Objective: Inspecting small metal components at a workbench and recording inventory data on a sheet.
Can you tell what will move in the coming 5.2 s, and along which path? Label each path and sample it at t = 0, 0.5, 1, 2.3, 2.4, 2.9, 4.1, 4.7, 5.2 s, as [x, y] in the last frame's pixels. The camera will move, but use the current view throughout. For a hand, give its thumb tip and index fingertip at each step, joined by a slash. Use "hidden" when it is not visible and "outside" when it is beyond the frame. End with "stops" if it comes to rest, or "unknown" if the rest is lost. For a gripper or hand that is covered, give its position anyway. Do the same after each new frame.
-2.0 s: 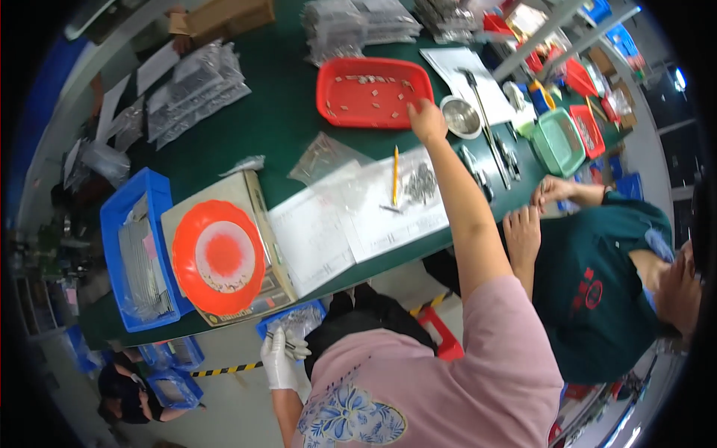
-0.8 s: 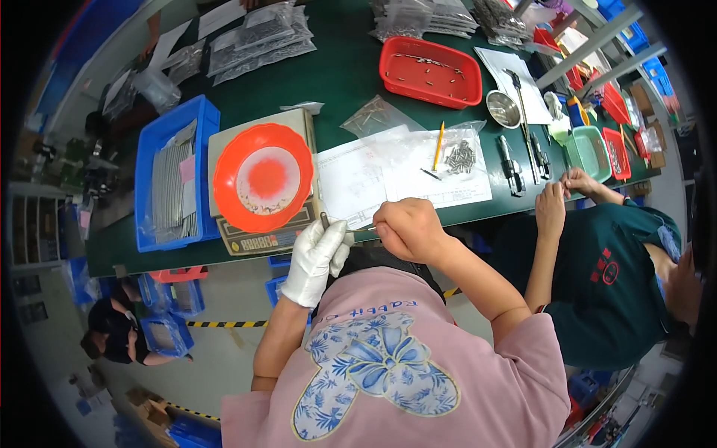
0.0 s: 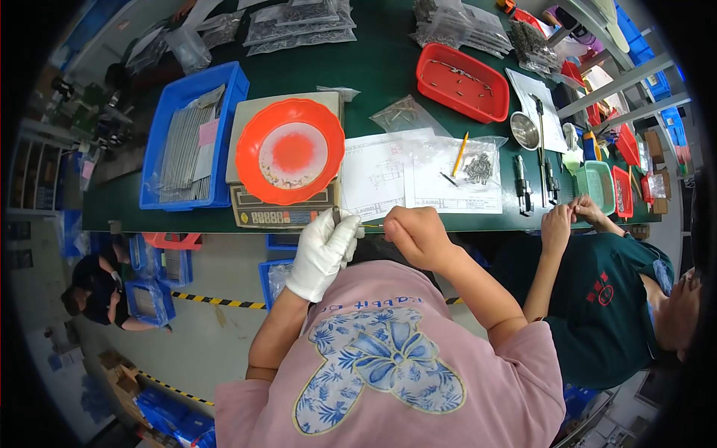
short metal cylinder rod: [337, 218] [332, 244] [329, 242] [338, 216] [341, 218] [333, 209] [342, 214] stops
thin threaded metal pin: [374, 225] [376, 240] [375, 242] [374, 225] [376, 227] [369, 224] [363, 212] stops
left hand: [353, 216]/[357, 228] [354, 239]/[350, 239] [352, 241]/[353, 244] [352, 209]/[358, 223] [355, 210]/[360, 224] [350, 205]/[356, 219] [343, 211]/[351, 197] [350, 230]/[352, 197] [350, 233]/[364, 213]
right hand: [386, 228]/[392, 231] [388, 244]/[392, 244] [385, 240]/[394, 245] [388, 230]/[390, 224] [386, 231]/[392, 227] [379, 231]/[385, 226] [380, 210]/[387, 225] [385, 213]/[393, 220] [386, 221]/[391, 223]

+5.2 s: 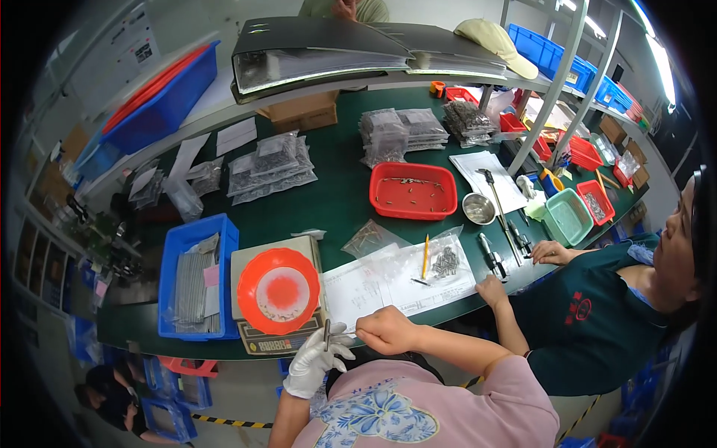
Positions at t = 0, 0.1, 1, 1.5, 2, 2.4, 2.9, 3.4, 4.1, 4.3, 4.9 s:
short metal cylinder rod: [327, 334] [325, 345] [324, 338] [328, 336] [337, 322] [335, 325] [334, 330] [333, 334] [322, 351] [333, 339] hidden
thin threaded metal pin: [345, 333] [349, 337] [345, 338] [348, 336] [362, 317] [360, 305] [365, 310] [351, 328] stops
left hand: [332, 348]/[344, 330] [337, 346]/[340, 327] [335, 346]/[328, 325] [335, 339]/[335, 326] [328, 327]/[353, 324] [331, 314]/[344, 311] [338, 322]/[344, 311] [325, 334]/[328, 319] [333, 341]/[338, 333] [327, 339]/[334, 329] [337, 341]/[334, 322]
right hand: [361, 333]/[367, 334] [359, 337]/[366, 339] [356, 335]/[364, 337] [359, 332]/[368, 333] [369, 318]/[376, 319] [372, 304]/[383, 305] [377, 308]/[386, 310] [363, 324]/[369, 327] [362, 333]/[370, 334] stops

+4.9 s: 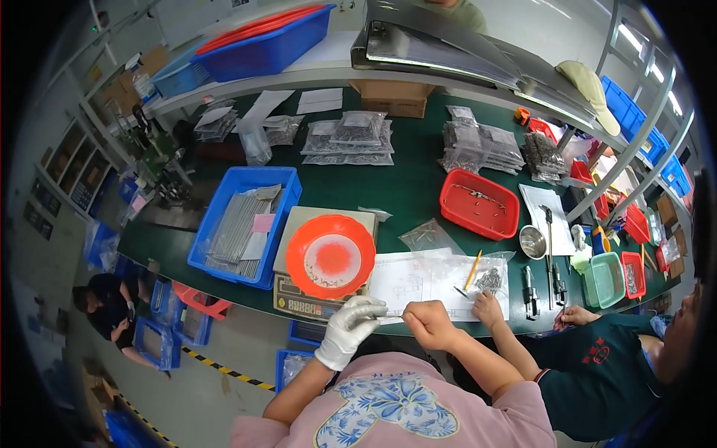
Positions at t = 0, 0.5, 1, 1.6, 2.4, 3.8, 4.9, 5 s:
short metal cylinder rod: hidden hidden [374, 310] [369, 311] [387, 316] [399, 313] hidden hidden
thin threaded metal pin: [393, 317] [396, 317] [393, 309] [395, 313] [410, 318] [414, 318] [422, 319] [425, 320]
left hand: [376, 322]/[379, 302] [377, 318]/[385, 307] [372, 316]/[379, 303] [377, 314]/[383, 309] [387, 303]/[397, 304] [395, 308]/[397, 290] [405, 320]/[411, 308] [406, 321]/[413, 309]
right hand: [404, 319]/[409, 322] [404, 314]/[412, 325] [410, 306]/[414, 318] [401, 320]/[408, 324] [417, 326]/[424, 329] [430, 318]/[431, 334] [433, 318]/[435, 331] [434, 317]/[439, 332]

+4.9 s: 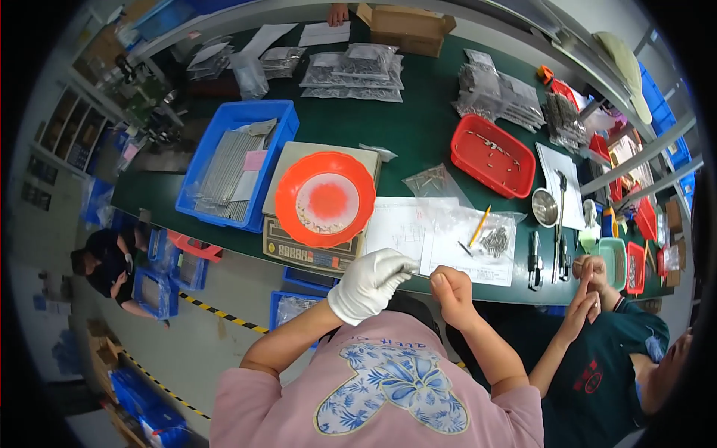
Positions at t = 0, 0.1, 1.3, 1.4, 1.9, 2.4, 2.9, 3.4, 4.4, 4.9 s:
short metal cylinder rod: hidden hidden [383, 281] [389, 285] [411, 261] [402, 258] [405, 258] [402, 261] [394, 259] [393, 261]
thin threaded metal pin: [421, 276] [424, 277] [412, 285] [415, 292] [427, 283] [418, 275] [421, 273] [421, 273] [413, 270] [411, 269]
left hand: [402, 275]/[411, 263] [403, 276]/[413, 265] [409, 255]/[400, 273] [416, 262]/[413, 269] [417, 264]/[415, 275] [411, 260]/[413, 269] [414, 259]/[417, 267] [412, 262]/[416, 270] [401, 257]/[404, 265] [401, 257]/[404, 264]
right hand: [434, 276]/[435, 291] [435, 275]/[438, 292] [410, 301]/[417, 305] [418, 301]/[424, 306] [434, 295]/[440, 290] [428, 283]/[429, 283] [432, 277]/[429, 279] [432, 280]/[433, 280] [425, 270]/[427, 274] [421, 271]/[421, 277]

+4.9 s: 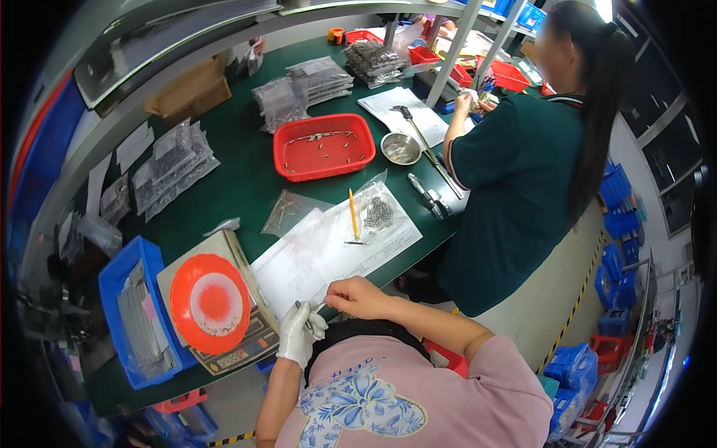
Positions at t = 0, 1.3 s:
thin threaded metal pin: [320, 306] [336, 290]
left hand: [303, 303]/[313, 305] [316, 292]/[327, 294]
right hand: [328, 301]/[334, 303] [338, 289]/[343, 288]

